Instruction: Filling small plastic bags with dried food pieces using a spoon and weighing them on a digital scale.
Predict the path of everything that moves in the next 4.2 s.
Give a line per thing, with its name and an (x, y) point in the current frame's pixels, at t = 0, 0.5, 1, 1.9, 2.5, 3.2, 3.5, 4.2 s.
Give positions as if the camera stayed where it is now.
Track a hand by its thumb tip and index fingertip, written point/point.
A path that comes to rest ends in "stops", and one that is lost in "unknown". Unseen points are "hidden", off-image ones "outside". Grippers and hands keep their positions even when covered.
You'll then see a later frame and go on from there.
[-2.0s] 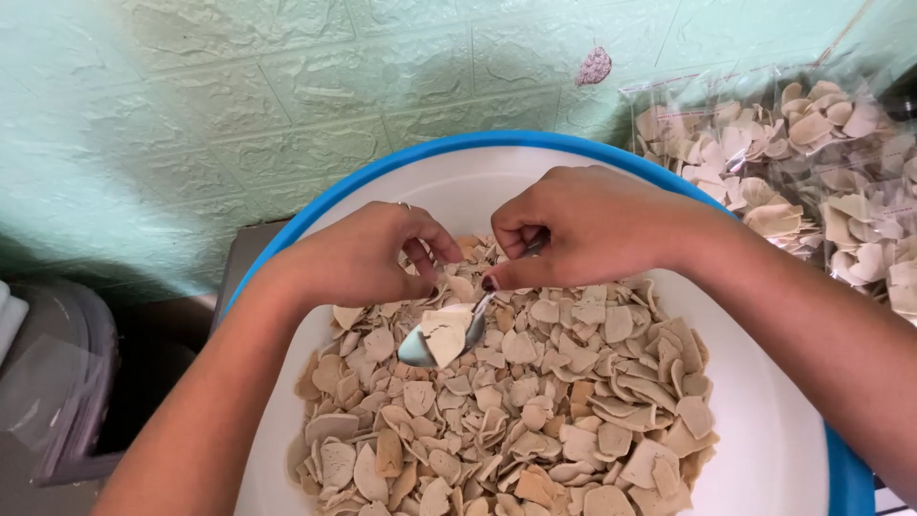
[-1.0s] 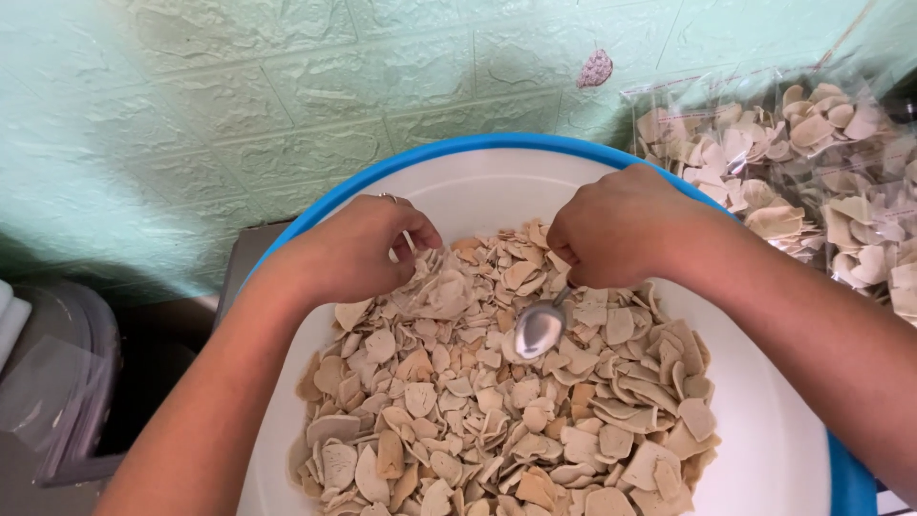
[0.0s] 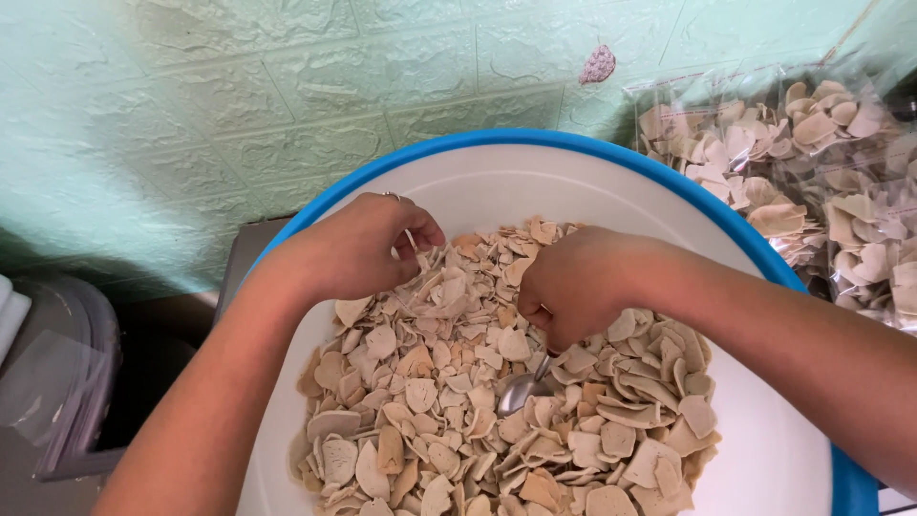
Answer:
metal spoon: (534, 377) (553, 381) (534, 344) (511, 296) (494, 304) (480, 304) (489, 328) (491, 310)
small clear plastic bag of dried chips: (438, 287) (439, 287) (440, 287) (452, 300) (453, 293) (451, 270) (437, 281) (435, 281)
left hand: (407, 266)/(424, 254) (407, 266)/(425, 253) (411, 270)/(435, 254) (424, 280)/(465, 267) (419, 276)/(465, 269) (419, 259)/(455, 241) (402, 254)/(433, 242) (429, 259)/(424, 249)
right hand: (558, 348)/(571, 332) (561, 367)/(574, 343) (542, 325)/(573, 308) (535, 226)/(604, 221) (502, 253)/(585, 258) (493, 246)/(577, 248) (500, 284)/(565, 276) (523, 285)/(527, 275)

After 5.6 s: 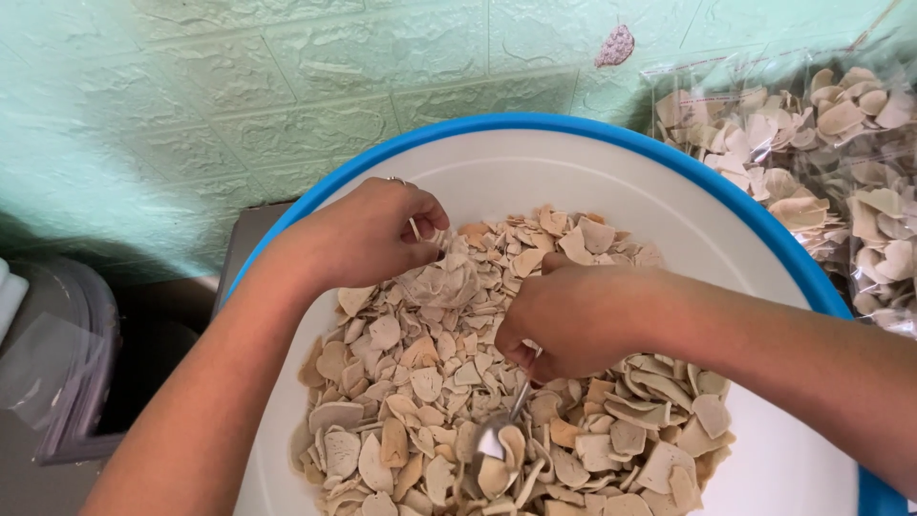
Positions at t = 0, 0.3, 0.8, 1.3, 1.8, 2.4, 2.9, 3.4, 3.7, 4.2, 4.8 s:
metal spoon: (510, 417) (507, 438) (501, 386) (498, 299) (527, 245) (513, 269) (460, 232) (438, 240) (516, 134) outside (586, 1)
small clear plastic bag of dried chips: (440, 274) (440, 275) (441, 274) (449, 278) (460, 290) (460, 281) (455, 264) (468, 268) (487, 221) (496, 181) (487, 150)
left hand: (436, 249)/(430, 240) (436, 248)/(431, 237) (427, 250)/(432, 239) (420, 263)/(456, 253) (423, 266)/(458, 254) (427, 269)/(457, 256) (419, 246)/(445, 232) (427, 204)/(451, 176) (465, 265)/(486, 156) (496, 246)/(516, 191) (491, 235)/(480, 125)
right hand: (535, 377)/(550, 370) (527, 397)/(540, 386) (514, 343)/(542, 341) (515, 219)/(580, 229) (577, 165)/(633, 189) (549, 188)/(622, 208) (498, 223)/(526, 225) (494, 224)/(478, 223) (507, 163)/(499, 165) (557, 74)/(545, 34) (527, 104)/(528, 122)

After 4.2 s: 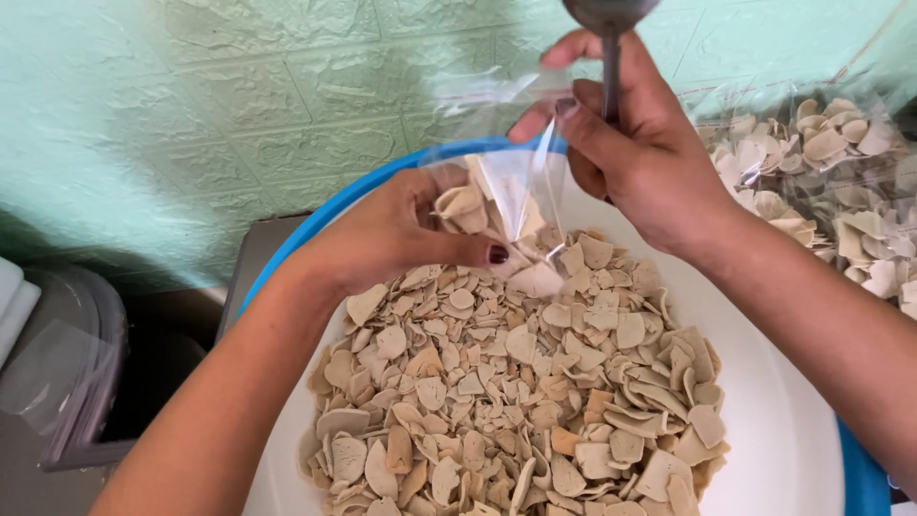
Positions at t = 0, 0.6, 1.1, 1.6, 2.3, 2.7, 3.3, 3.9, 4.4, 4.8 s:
metal spoon: (610, 40) (585, 39) (541, 62) (653, 37) (482, 302) (474, 316) (488, 358) (488, 359) (512, 229) (536, 204)
small clear plastic bag of dried chips: (502, 198) (493, 169) (495, 171) (497, 176) (472, 161) (463, 153) (470, 160) (458, 169) (441, 195) (457, 230)
left hand: (501, 258)/(520, 207) (495, 248)/(486, 146) (492, 242)/(490, 178) (492, 250)/(501, 202) (490, 215)/(492, 175) (484, 204)/(472, 173) (488, 230)/(480, 170) (475, 224)/(470, 177) (428, 259)/(423, 185) (444, 297)/(450, 204)
right hand: (559, 103)/(548, 68) (531, 128)/(531, 144) (527, 142)/(542, 141) (610, 68)/(587, 91) (524, 283)/(532, 290) (508, 294)/(513, 304) (525, 320)/(528, 336) (511, 319)/(541, 324) (557, 171)/(619, 201) (578, 158)/(634, 192)

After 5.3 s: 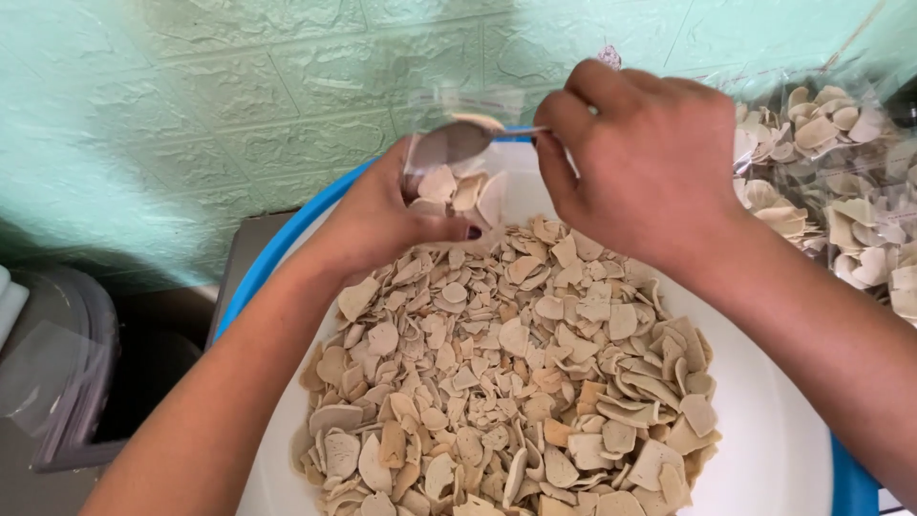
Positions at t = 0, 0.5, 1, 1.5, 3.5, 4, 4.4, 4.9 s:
metal spoon: (494, 135) (499, 65) (533, 27) (547, 49) (876, 201) (870, 208) (855, 251) outside
small clear plastic bag of dried chips: (458, 179) (457, 151) (470, 158) (499, 153) (787, 325) (787, 325) (789, 325) (824, 229)
left hand: (470, 231)/(453, 155) (471, 215)/(455, 132) (478, 201)/(473, 133) (467, 183)/(469, 125) unknown
right hand: (542, 118)/(561, 123) (567, 94)/(571, 93) (531, 111)/(534, 114) (522, 113)/(522, 130) (892, 245)/(874, 248) (885, 252)/(868, 257) (813, 270)/(795, 283) (897, 218)/(880, 222)

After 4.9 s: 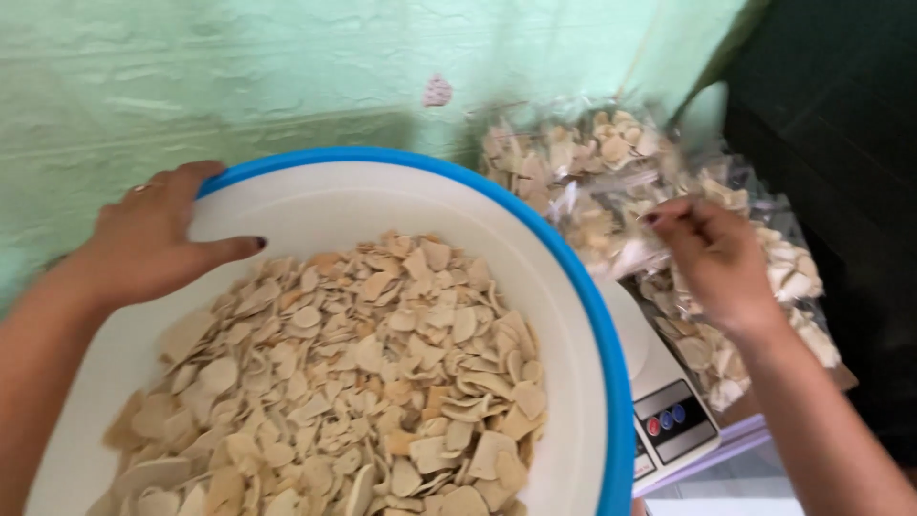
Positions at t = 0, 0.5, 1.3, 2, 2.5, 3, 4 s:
metal spoon: (688, 165) (433, 21) (393, 215) (372, 320) (360, 347) (297, 401) (279, 391)
small clear plastic bag of dried chips: (613, 229) (356, 144) (257, 179) (245, 168) (244, 174) (245, 179) (238, 173)
left hand: (258, 244)/(219, 164) (267, 249)/(264, 149) (274, 228)/(265, 183) (268, 215)/(255, 175) (265, 217)/(253, 185) (269, 218)/(258, 180) (261, 224)/(250, 180)
right hand: (659, 217)/(650, 221) (426, 89)/(426, 104) (383, 200)/(377, 206) (408, 266)/(405, 294) (380, 300)/(391, 315) (325, 356)/(339, 360) (313, 345)/(321, 353)

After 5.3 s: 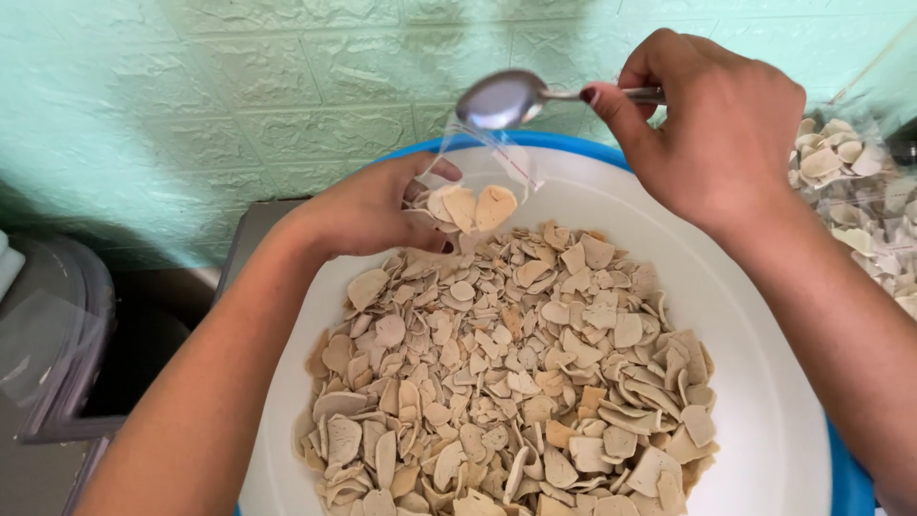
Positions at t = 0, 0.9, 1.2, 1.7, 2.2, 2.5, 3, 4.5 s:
metal spoon: (546, 95) (542, 61) (582, 32) outside (806, 257) (794, 254) (866, 235) (839, 255)
small clear plastic bag of dried chips: (477, 191) (492, 154) (527, 146) (894, 164) (815, 340) (801, 347) stops
left hand: (443, 247)/(458, 180) (494, 206)/(504, 121) (483, 203)/(488, 110) (423, 192)/(396, 138) (410, 211)/(382, 141) (404, 214)/(378, 141) stops
right hand: (597, 87)/(635, 93) (520, 147)/(512, 137) (550, 118)/(543, 122) outside (810, 309)/(801, 330) (812, 293)/(782, 302) (885, 282)/(861, 292) (843, 299)/(837, 317)

